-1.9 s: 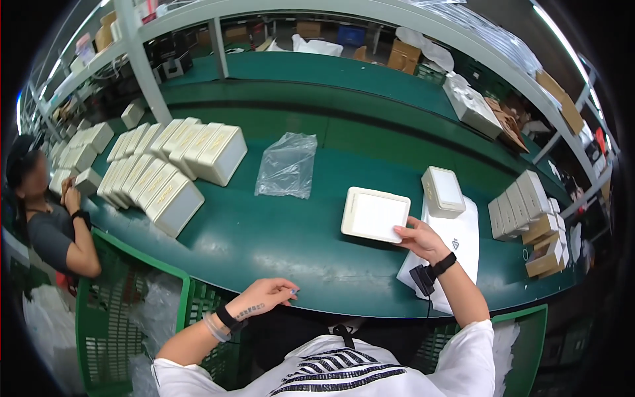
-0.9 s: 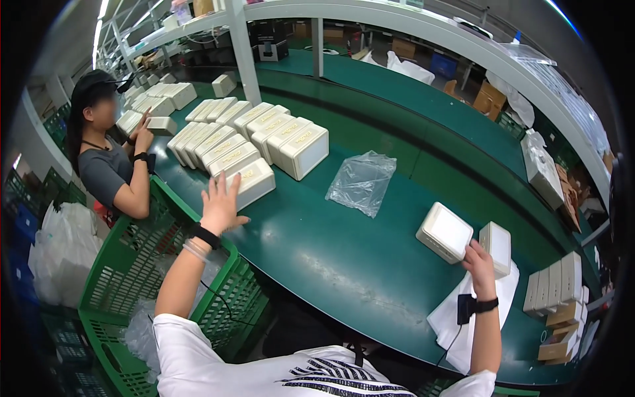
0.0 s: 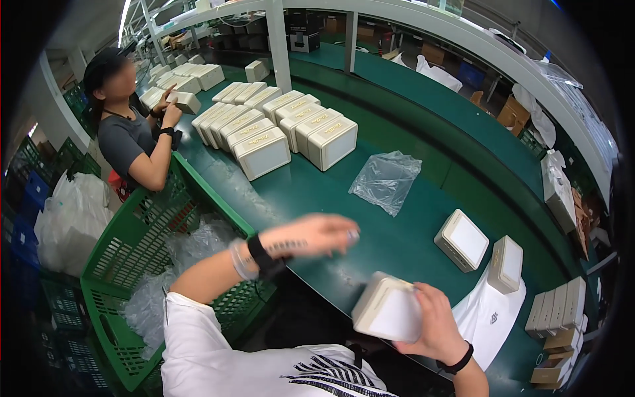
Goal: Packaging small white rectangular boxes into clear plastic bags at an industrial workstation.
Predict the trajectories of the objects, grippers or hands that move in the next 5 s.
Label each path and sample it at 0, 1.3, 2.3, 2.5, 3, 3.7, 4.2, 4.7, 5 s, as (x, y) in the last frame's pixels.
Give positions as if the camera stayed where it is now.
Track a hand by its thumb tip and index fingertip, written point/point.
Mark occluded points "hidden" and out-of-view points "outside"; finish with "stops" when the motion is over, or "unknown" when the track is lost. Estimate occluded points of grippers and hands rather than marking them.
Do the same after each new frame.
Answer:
cream box with white face: (389, 309) (444, 282) (440, 282) (442, 281) (447, 286) stops
cream box with white face: (262, 154) (393, 239) (409, 211) (423, 222) stops
cream box with white face: (332, 143) (332, 143) (332, 143) (332, 143) (332, 143) (332, 143) (337, 134) (339, 150) (372, 253)
left hand: (346, 241)/(349, 226) (374, 208)/(373, 212) (389, 179)/(393, 190) (405, 184)/(406, 197) (417, 188)/(412, 194) (378, 195)/(374, 167) (343, 145)/(333, 120) (319, 146)/(303, 138) (358, 226)/(356, 225)
right hand: (401, 341)/(417, 289) (442, 309)/(455, 270) (447, 266)/(467, 226) (435, 305)/(447, 261) (448, 311)/(449, 266) (438, 306)/(441, 263) stops

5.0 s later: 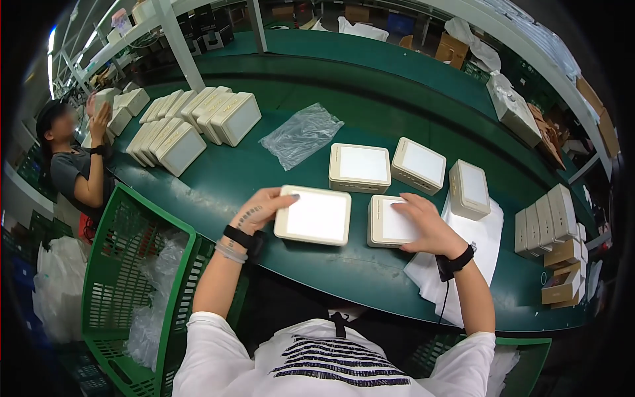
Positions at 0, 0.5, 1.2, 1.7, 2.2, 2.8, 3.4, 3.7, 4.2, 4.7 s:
cream box with white face: (313, 215) (321, 228) stops
clear plastic bag: (301, 136) (307, 131) (285, 113) (353, 235) (321, 300) (161, 255) hidden hidden hidden hidden
clear plastic cover: hidden hidden (296, 110) (394, 163) (361, 241) (403, 219) (340, 255) (346, 262) (369, 261) (406, 220)
clear plastic cover: hidden hidden (296, 110) (394, 164) (361, 241) (402, 219) (335, 258) (337, 263) (315, 261) (366, 321)
left hand: (294, 193)/(296, 193) (305, 160)/(289, 132) (276, 140)/(291, 141) (331, 241)/(358, 227) (313, 288)/(340, 264) (156, 279)/(160, 282) (307, 301)/(271, 219) (355, 319)/(337, 225) (340, 316)/(314, 220) (333, 342)/(374, 283)
right hand: (405, 249)/(396, 206) (411, 250)/(405, 209) (395, 220)/(391, 167) (373, 272)/(359, 173) (401, 304)/(371, 172) (455, 228)/(437, 146) (339, 292)/(356, 178) (344, 318)/(376, 205) (361, 314)/(405, 211) (413, 250)/(405, 189)

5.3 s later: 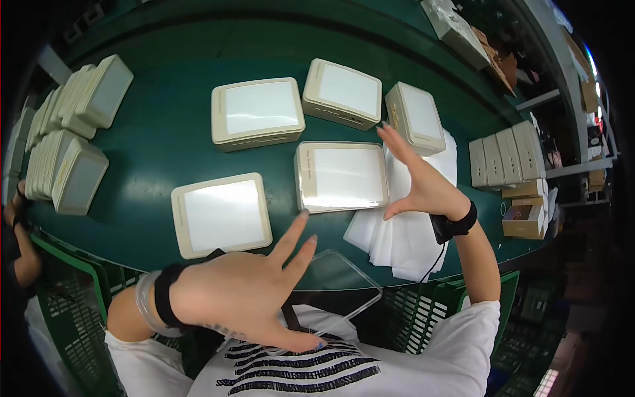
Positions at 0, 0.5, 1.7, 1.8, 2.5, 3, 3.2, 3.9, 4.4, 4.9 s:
cream box with white face: (221, 214) (221, 214) (221, 214) (221, 214) (221, 214) (221, 214) (221, 214) (222, 207) (522, 104) (531, 132)
clear plastic cover: (322, 301) (307, 280) (133, 288) (133, 289) (175, 242) (180, 226) (189, 218) (217, 222) (561, 137) (544, 135)
left hand: (305, 350)/(299, 241) (314, 319)/(294, 222) (239, 282)/(160, 230) (236, 294)/(166, 234) (192, 279)/(172, 240) (204, 266)/(187, 181) (198, 267)/(185, 183) (209, 249)/(186, 175) (174, 265)/(156, 232) (212, 261)/(204, 224)
right hand: (383, 218)/(389, 119) (379, 222)/(366, 131) (247, 299)/(246, 198) (242, 292)/(244, 193) (272, 250)/(236, 142) (276, 257)/(228, 151) (280, 265)/(241, 148) (259, 233)/(225, 176) (505, 139)/(547, 123) (531, 144)/(557, 143)

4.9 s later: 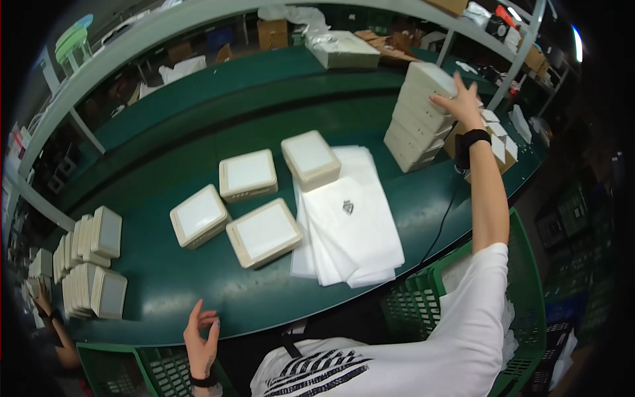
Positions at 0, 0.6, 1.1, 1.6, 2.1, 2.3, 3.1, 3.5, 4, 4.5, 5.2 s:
cream box with white face: (248, 176) (248, 176) (248, 176) (248, 176) (253, 184) (249, 197) stops
cream box with white face: (264, 232) (284, 205) (444, 63) (438, 71) stops
cream box with white face: (199, 215) (199, 215) (199, 215) (199, 215) (224, 227) (238, 250) (217, 264) stops
clear plastic cover: (264, 230) (284, 203) (448, 58) hidden hidden hidden hidden hidden hidden hidden hidden
heap of empty clear plastic bags: (154, 381) (154, 381) (154, 381) (154, 381) (154, 381) (154, 381) (183, 374) (181, 371) (192, 374) (186, 366) (187, 339)
left hand: (214, 323)/(200, 299) (222, 333)/(207, 307) (219, 331)/(204, 308) (223, 313)/(203, 286) (232, 250)/(213, 202) (246, 276)/(226, 225) outside (201, 359)/(200, 354) outside outside/(190, 394) (200, 328)/(191, 322)
right hand: (435, 98)/(460, 74) (320, 227)/(281, 176) (452, 72)/(456, 55) (338, 116)/(321, 70) (283, 187)/(251, 152) (288, 196)/(248, 169) (307, 222)/(288, 205) (284, 237)/(263, 227) (286, 252)/(273, 233) (281, 266)/(270, 245) (283, 259)/(271, 236)

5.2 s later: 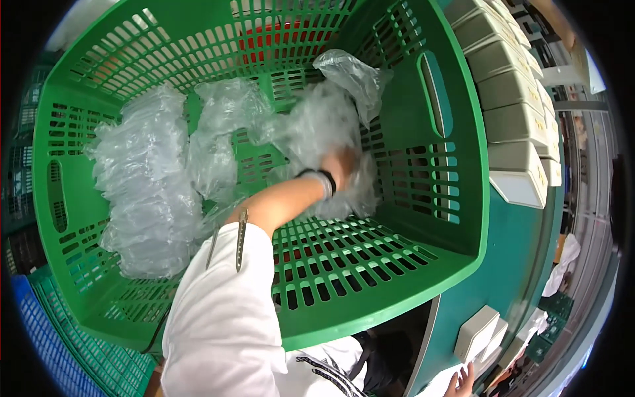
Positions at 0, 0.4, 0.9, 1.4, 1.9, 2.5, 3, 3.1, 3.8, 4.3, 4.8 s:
heap of empty clear plastic bags: (327, 144) (328, 174) (306, 144) stops
bundle of bagged clear covers: hidden hidden (142, 115) (142, 115) (141, 117) (138, 125) hidden hidden (512, 253) (513, 268) (519, 271)
clear plastic bag: hidden hidden hidden hidden hidden hidden hidden hidden hidden (533, 243) (569, 219)
left hand: (348, 175)/(353, 159) (314, 173)/(336, 143) (126, 150)/(124, 105) (128, 149)/(126, 100) (129, 142)/(129, 102) (129, 155)/(131, 124) unknown
right hand: (459, 375)/(473, 365) (471, 367)/(487, 355) (461, 356)/(477, 344) (448, 355)/(464, 342) (441, 358)/(456, 345) (442, 349)/(455, 337) (430, 362)/(446, 351) (413, 359)/(434, 346) (389, 384)/(404, 376) outside (478, 380)/(495, 372)

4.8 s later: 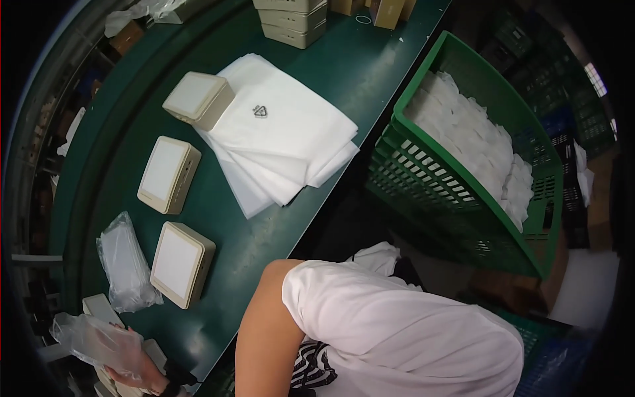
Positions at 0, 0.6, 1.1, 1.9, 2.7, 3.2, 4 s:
clear plastic bag: (99, 342) (110, 353) (150, 350) (175, 330) (221, 313) outside hidden
clear plastic cover: (97, 340) (107, 350) (143, 342) (143, 295) (184, 262) (195, 265) (237, 333)
clear plastic cover: (97, 340) (107, 350) (143, 342) (143, 295) (184, 262) (195, 265) (242, 360)
left hand: (102, 362)/(98, 333) (121, 387)/(109, 338) (147, 380)/(162, 328) (187, 360)/(180, 335) (226, 339)/(234, 324) outside (291, 387)/(214, 333)
right hand: outside outside (173, 317)/(139, 323) (235, 378)/(157, 332) (215, 300)/(146, 209) (194, 244)/(151, 240) (274, 352)/(202, 300)

